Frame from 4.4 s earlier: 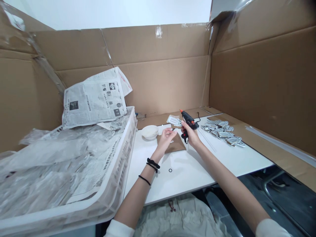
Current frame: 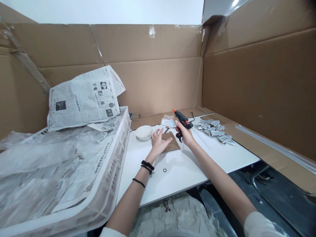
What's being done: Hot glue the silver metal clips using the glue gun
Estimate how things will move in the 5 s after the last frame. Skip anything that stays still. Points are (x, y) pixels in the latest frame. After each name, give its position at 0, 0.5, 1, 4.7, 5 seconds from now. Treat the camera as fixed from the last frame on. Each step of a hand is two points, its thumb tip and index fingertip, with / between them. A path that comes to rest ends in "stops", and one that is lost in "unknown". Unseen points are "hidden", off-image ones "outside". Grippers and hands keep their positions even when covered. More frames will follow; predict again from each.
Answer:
black hot glue gun: (183, 120) (189, 116) (188, 116) (186, 119) (200, 120)
silver metal clip: (168, 122) (175, 117) (174, 118) (172, 121) (186, 122)
left hand: (171, 139)/(163, 129) (173, 136)/(175, 139) (174, 137)/(169, 146) (150, 126)/(156, 121) (161, 134)/(158, 120)
right hand: (176, 122)/(178, 126) (183, 117)/(184, 122) (182, 117)/(183, 122) (179, 120)/(181, 124) unknown

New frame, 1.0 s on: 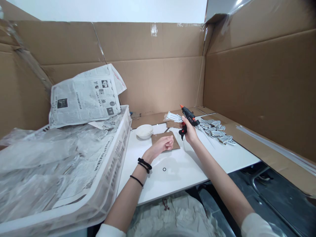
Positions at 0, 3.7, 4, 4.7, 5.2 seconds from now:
black hot glue gun: (189, 116) (187, 119) (201, 120) (229, 123) (229, 123)
silver metal clip: (174, 117) (172, 120) (186, 122) (214, 125) (215, 126)
left hand: (174, 136)/(169, 145) (150, 125)/(157, 120) (160, 134)/(158, 119) (162, 130)/(163, 125) (166, 133)/(164, 125)

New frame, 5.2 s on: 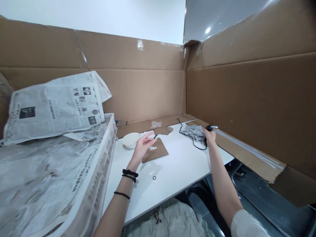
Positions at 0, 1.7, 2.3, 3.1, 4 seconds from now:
black hot glue gun: (209, 128) (164, 133) (162, 134) (161, 128) (167, 125)
left hand: (155, 141)/(153, 133) (77, 145)/(84, 108) (100, 148)/(97, 125) (155, 133)/(151, 138) (127, 134)/(130, 131)
right hand: (203, 129)/(205, 131) (161, 136)/(163, 138) (159, 137)/(161, 139) (157, 132)/(156, 134) (162, 129)/(160, 130)

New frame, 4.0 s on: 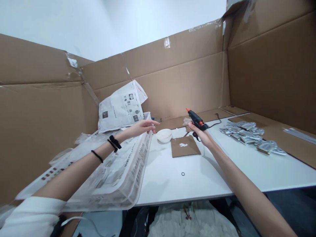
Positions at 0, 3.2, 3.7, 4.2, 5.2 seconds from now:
black hot glue gun: (197, 120) (188, 142) (193, 139) (217, 122) (201, 121)
small clear plastic bag: hidden hidden hidden (165, 87) (178, 130)
right hand: (189, 123)/(189, 125) (184, 150)/(185, 145) (185, 152)/(181, 141) (207, 132)/(203, 130) (197, 124)/(198, 128)

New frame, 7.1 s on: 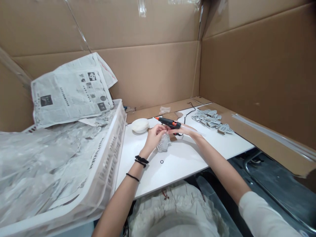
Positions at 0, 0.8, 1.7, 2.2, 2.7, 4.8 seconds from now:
black hot glue gun: (169, 122) (175, 114) (175, 118) (177, 115) hidden (172, 116)
small clear plastic bag: (163, 140) (168, 133) hidden hidden hidden hidden
silver metal clip: hidden (168, 137) (164, 149) (166, 147) (166, 144) (161, 125)
silver metal clip: (162, 146) (167, 152) stops
left hand: (166, 131)/(165, 131) (165, 130)/(165, 133) (84, 102)/(94, 94) (170, 144)/(166, 144) (168, 148)/(163, 145) (167, 129)/(161, 125)
right hand: (167, 132)/(168, 131) (171, 124)/(174, 122) (171, 124)/(172, 124) (172, 120)/(173, 122) unknown

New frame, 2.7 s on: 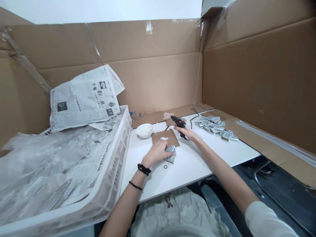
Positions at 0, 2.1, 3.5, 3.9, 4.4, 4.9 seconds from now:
black hot glue gun: hidden (176, 122) (172, 128) stops
silver metal clip: (170, 149) (165, 130) (158, 127) stops
left hand: (172, 153)/(167, 150) (171, 134)/(166, 130) (161, 128)/(158, 127) stops

